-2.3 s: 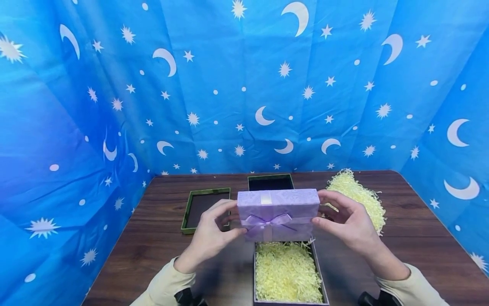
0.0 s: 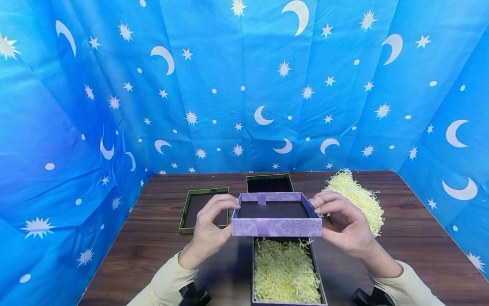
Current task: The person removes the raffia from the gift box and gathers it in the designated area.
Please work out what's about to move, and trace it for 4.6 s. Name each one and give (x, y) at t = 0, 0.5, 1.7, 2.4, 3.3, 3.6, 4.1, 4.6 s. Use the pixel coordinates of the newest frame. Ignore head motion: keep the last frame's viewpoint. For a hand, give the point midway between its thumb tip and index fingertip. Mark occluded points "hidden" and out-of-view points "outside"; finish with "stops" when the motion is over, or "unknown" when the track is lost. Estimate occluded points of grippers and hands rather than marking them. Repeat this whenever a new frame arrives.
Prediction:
right hand: (318, 222) (317, 226) (322, 212) (316, 201) (311, 208) stops

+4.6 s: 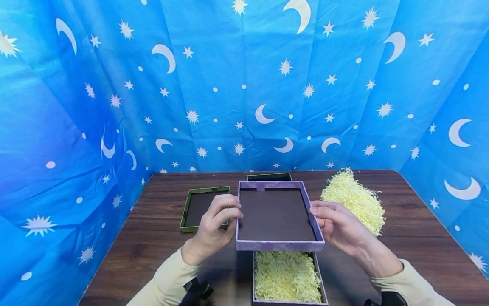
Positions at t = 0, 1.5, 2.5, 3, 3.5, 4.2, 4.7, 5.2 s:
purple gift box lid with bow: (278, 216) (277, 216) (264, 219) (253, 222) (242, 225) (233, 225) (226, 229) (220, 231)
left hand: (242, 214) (242, 211) (234, 214) (222, 217) (215, 219) (206, 221) (199, 223) (194, 226)
right hand: (311, 210) (310, 210) (299, 212) (287, 218) (277, 220) (269, 216) (262, 220) (256, 221)

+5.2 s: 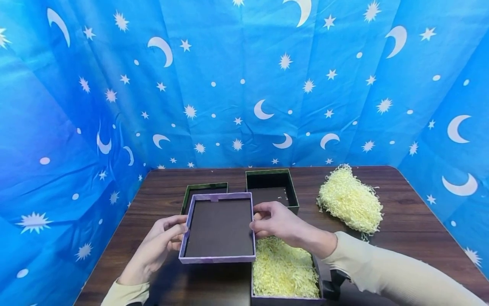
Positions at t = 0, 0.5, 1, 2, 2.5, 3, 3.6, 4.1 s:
purple gift box lid with bow: (219, 228) (215, 231) (208, 237) (200, 244) (196, 248) (194, 251) (193, 255) (193, 255)
left hand: (193, 223) (190, 226) (184, 231) (176, 241) (172, 243) (171, 246) (172, 249) (171, 252)
right hand: (255, 218) (249, 218) (243, 226) (233, 228) (230, 242) (228, 244) stops

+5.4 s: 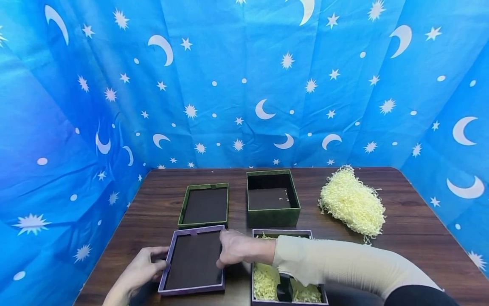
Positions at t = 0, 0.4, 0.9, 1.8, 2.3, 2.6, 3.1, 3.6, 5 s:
left hand: (174, 257) (173, 258) (173, 259) (172, 257) (175, 247) (182, 244) (196, 244) (206, 243) (240, 250)
right hand: (226, 256) (223, 259) (221, 262) (221, 247) (223, 246) (226, 244) (238, 244) (248, 240) (275, 263)

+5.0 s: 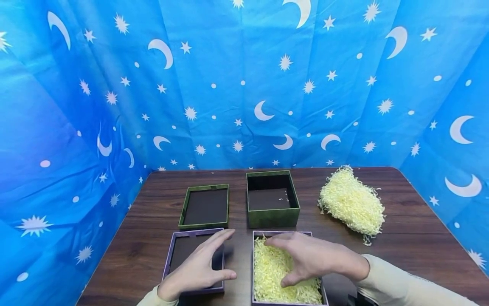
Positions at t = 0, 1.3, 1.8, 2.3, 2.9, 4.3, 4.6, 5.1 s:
clump of pale yellow raffia: (277, 276) (277, 276) (277, 276) (279, 273) (284, 275) (284, 271) (286, 269) (284, 263)
left hand: (240, 249) (255, 254) (257, 257) stops
right hand: (275, 262) (276, 276) (278, 278) (278, 277) (283, 274) (279, 260) (280, 256) (282, 250)

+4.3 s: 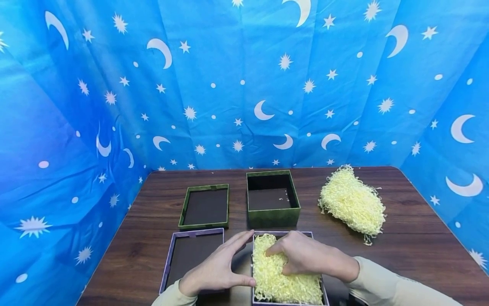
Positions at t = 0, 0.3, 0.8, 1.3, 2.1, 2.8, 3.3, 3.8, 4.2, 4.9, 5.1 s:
clump of pale yellow raffia: (284, 273) (285, 270) (285, 266) (287, 264) (293, 256) (302, 248) (311, 244) (322, 238) (333, 237) (343, 239) (346, 242)
right hand: (279, 261) (280, 256) (283, 251) (286, 246) (295, 238) (306, 231) (315, 226) (327, 221) (335, 223) (347, 225) (349, 227)

